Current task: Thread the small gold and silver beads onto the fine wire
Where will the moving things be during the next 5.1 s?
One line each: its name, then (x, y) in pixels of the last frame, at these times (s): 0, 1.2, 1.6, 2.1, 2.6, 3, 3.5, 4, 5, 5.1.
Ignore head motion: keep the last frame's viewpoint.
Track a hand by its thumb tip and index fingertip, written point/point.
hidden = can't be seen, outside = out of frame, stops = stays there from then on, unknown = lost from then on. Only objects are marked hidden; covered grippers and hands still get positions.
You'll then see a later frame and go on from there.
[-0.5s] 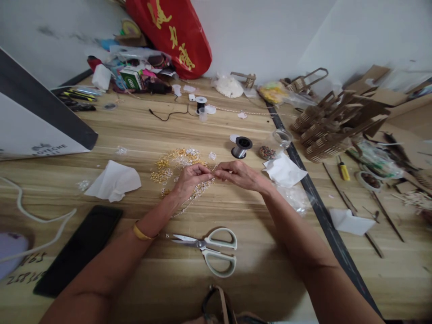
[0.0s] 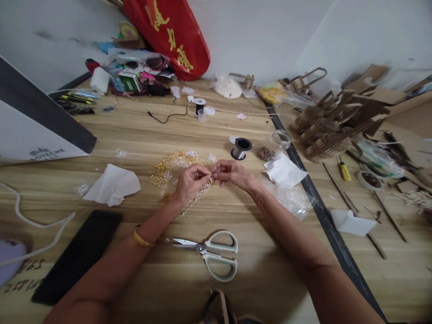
right hand: (212, 177)/(212, 174) (210, 177)/(211, 178) (211, 177)/(212, 176) (215, 178)/(218, 179) (217, 173)/(219, 173) (215, 176)/(215, 174) (214, 176)/(216, 178) (209, 178)/(209, 174) (213, 168)/(216, 174) (214, 167)/(216, 172)

